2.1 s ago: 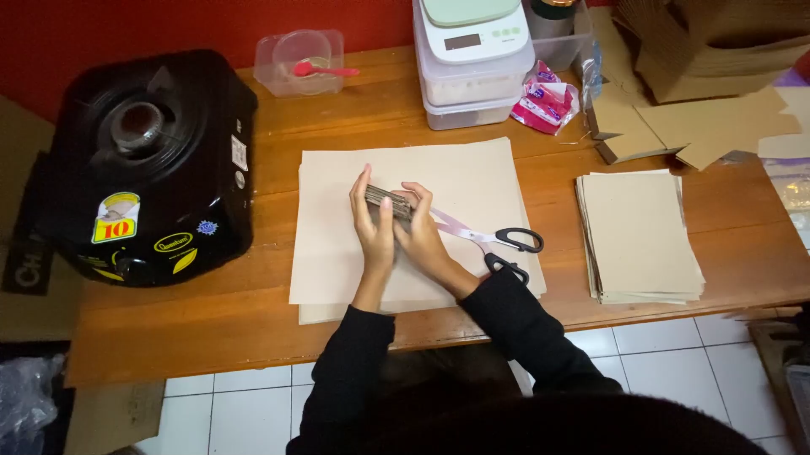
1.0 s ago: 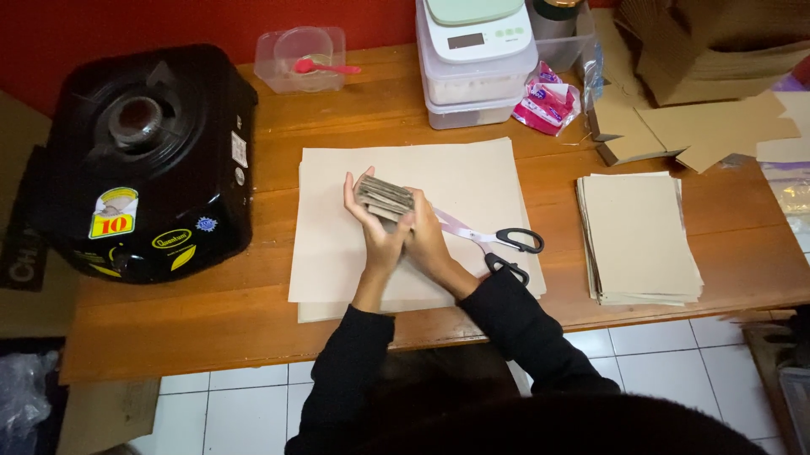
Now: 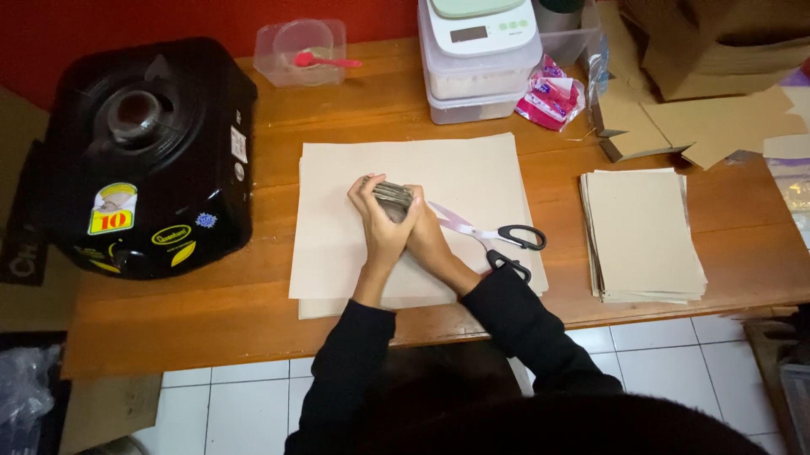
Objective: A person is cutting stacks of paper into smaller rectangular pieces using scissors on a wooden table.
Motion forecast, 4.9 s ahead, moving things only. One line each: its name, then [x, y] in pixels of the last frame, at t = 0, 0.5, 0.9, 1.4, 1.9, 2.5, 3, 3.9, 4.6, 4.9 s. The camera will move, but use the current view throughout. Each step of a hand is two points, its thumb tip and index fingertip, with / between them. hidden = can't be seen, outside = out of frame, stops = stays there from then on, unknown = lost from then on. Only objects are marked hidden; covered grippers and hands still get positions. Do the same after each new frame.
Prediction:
stack of small cut paper pieces: [391, 198] [392, 193] [406, 193] [398, 200] [399, 212] [485, 164] stops
beige paper sheets for folding: [643, 234] [643, 234] [643, 234] [643, 234] [643, 234] [643, 234] [643, 234] [643, 234] [644, 217] [579, 193]
left hand: [418, 199]/[382, 179] [419, 202]/[346, 179] [378, 184]/[380, 161] [328, 193]/[332, 174] [335, 191]/[340, 178] [355, 188]/[361, 179] [406, 196]/[412, 189] [623, 289]/[596, 248] [629, 276]/[599, 236] [544, 222]/[518, 198]
right hand: [387, 214]/[398, 191] [393, 217]/[406, 187] [394, 200]/[415, 176] [410, 215]/[399, 186] [412, 231]/[394, 194] [481, 177]/[521, 141] [551, 167]/[563, 151] [666, 271]/[709, 272] [688, 271]/[718, 265] [633, 253]/[673, 251]

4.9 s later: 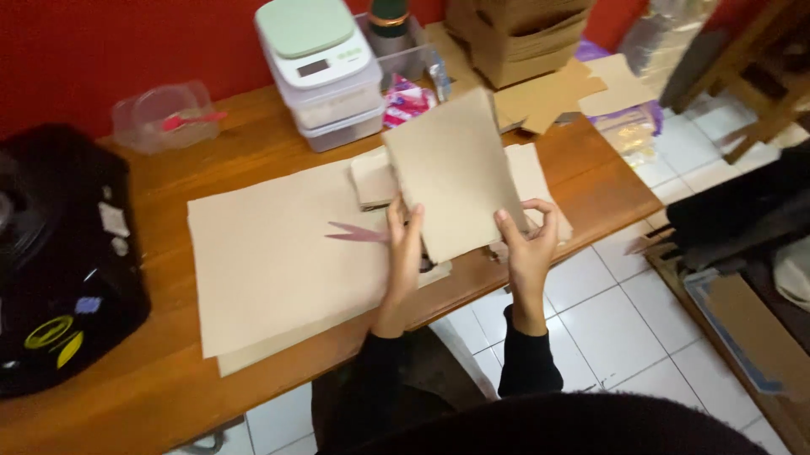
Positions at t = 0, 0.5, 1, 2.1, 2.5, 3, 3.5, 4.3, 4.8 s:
beige paper sheets for folding: [453, 174] [309, 254] [314, 252] [314, 254] [314, 255] [317, 256] [318, 256] [309, 245] [301, 237]
thin stack of beige paper sheets: [453, 177] [251, 258] [223, 246] [246, 271] stops
left hand: [423, 203]/[402, 190] [286, 271]/[272, 262] [288, 265]/[265, 245] [292, 278]/[265, 269] [291, 281]/[265, 265] [287, 281]/[269, 269] [297, 285]/[272, 271] [298, 285]/[274, 272] [276, 263]/[258, 250]
right hand: [500, 209]/[527, 199] [340, 273]/[351, 244] [344, 275]/[357, 249] [349, 233]/[353, 231] [348, 272]/[360, 251] [352, 279]/[368, 264] [351, 274]/[360, 251] [330, 246]/[340, 224] [333, 243]/[336, 227]

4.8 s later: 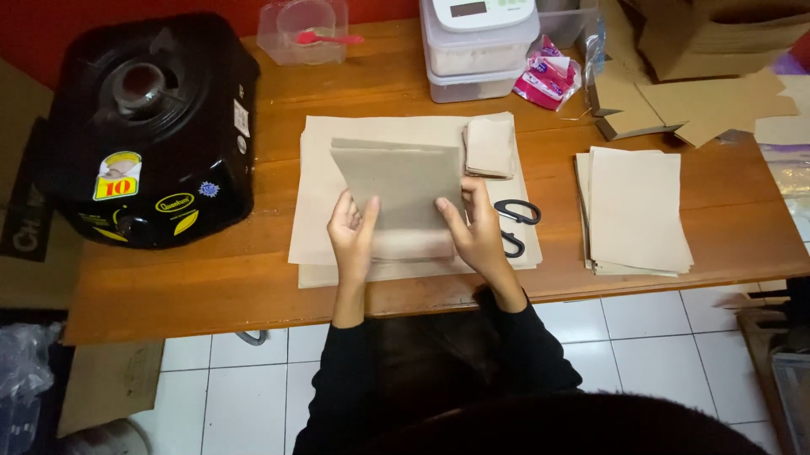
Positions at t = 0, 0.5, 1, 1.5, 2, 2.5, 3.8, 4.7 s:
beige paper sheets for folding: [401, 187] [409, 205] [409, 196] [401, 172] [408, 165] [407, 208] [419, 213] [420, 211]
left hand: [373, 206]/[358, 189] [383, 204]/[369, 195] [371, 201]/[370, 195] [366, 187]/[361, 178] [370, 187]/[362, 177] [374, 215]/[371, 199] [383, 231]/[382, 243] [383, 226]/[382, 240]
right hand: [440, 201]/[448, 187] [433, 209]/[448, 185] [434, 203]/[446, 186] [434, 191]/[444, 175] [442, 195]/[450, 182] [461, 241]/[445, 226] [453, 237]/[465, 229] [450, 230]/[463, 198]

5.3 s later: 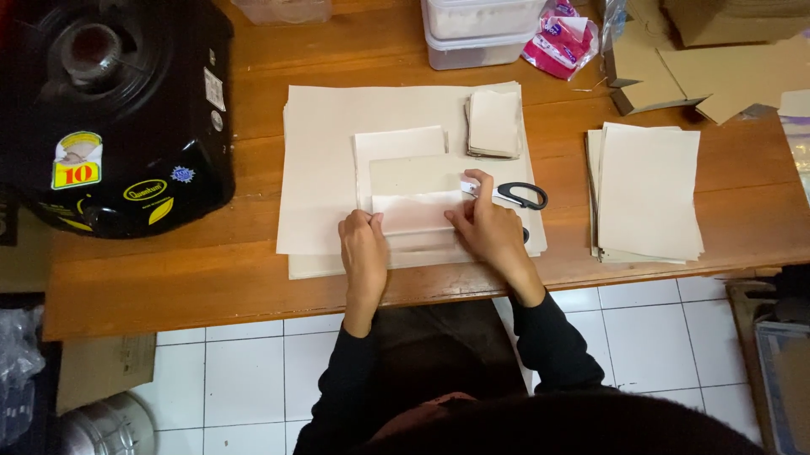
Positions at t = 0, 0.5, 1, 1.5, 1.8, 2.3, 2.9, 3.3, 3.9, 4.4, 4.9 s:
left hand: [377, 214]/[375, 224] [376, 215]/[375, 225] [376, 214]/[372, 223] [378, 227]/[378, 211] [382, 225]/[386, 217] [383, 224]/[386, 218] [382, 223]/[387, 219] [382, 223]/[387, 214] [380, 223]/[385, 204] [379, 227]/[385, 206] [383, 230]/[385, 209]
right hand: [450, 215]/[470, 178] [448, 214]/[472, 175] [447, 214]/[470, 175] [449, 217]/[468, 179] [451, 217]/[465, 185] [449, 218]/[470, 186] [451, 217]/[471, 185] [451, 217]/[470, 186] [452, 217]/[466, 194] [450, 217]/[469, 197] [409, 180]/[403, 219]

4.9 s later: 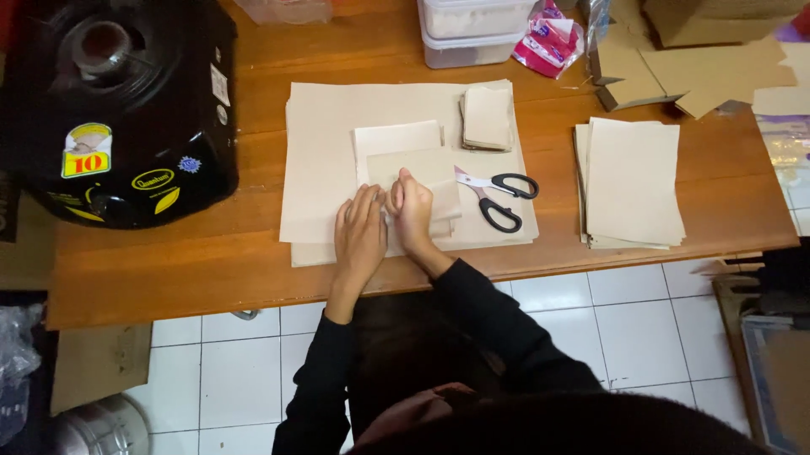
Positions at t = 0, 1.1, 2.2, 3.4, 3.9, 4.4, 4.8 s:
beige paper sheets for folding: [414, 186] [411, 190] [404, 169] [398, 173] [403, 172] [415, 173] [414, 162]
left hand: [380, 218]/[382, 198] [398, 244]/[385, 200] [377, 167]/[366, 170] [384, 172]/[386, 155] [388, 178]/[381, 146] [412, 198]/[402, 156] [400, 177]/[396, 171]
right hand: [406, 169]/[400, 206] [452, 213]/[446, 201] [440, 145]/[454, 138] [405, 118]/[394, 160] [446, 118]/[433, 148] [455, 189]/[439, 158] [429, 164]/[455, 119]

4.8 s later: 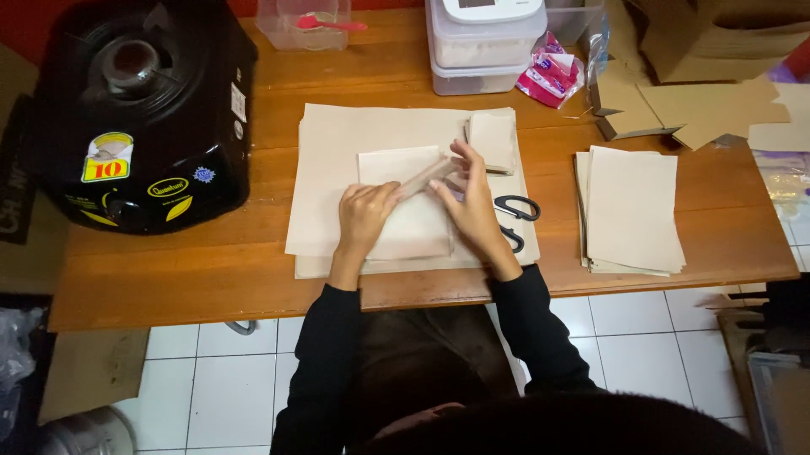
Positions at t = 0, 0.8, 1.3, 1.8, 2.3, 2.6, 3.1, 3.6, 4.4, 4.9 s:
black-handled scissors: [500, 214] [500, 214] [488, 208] [497, 227] [491, 243] [445, 278] [444, 278] [445, 278] [435, 265] [436, 266]
beige paper sheets for folding: [418, 181] [390, 196] [385, 193] [368, 191] [379, 190] [372, 187] [369, 187] [379, 191] [381, 197] [380, 198]
left hand: [404, 196]/[400, 189] [408, 193]/[401, 184] [402, 195]/[414, 187] [383, 190]/[390, 179] [386, 186]/[392, 178] [374, 180]/[381, 171] [369, 179]/[378, 169] [384, 187]/[390, 181] [392, 194]/[397, 191] [390, 195]/[393, 192]
right hand: [432, 183]/[458, 142] [427, 184]/[423, 178] [501, 232]/[520, 209] [511, 258]/[539, 243] [462, 282]/[475, 268] [448, 305]/[444, 308] [448, 306]/[447, 316] [451, 301]/[449, 313] [445, 283]/[440, 304] [438, 291]/[445, 306]

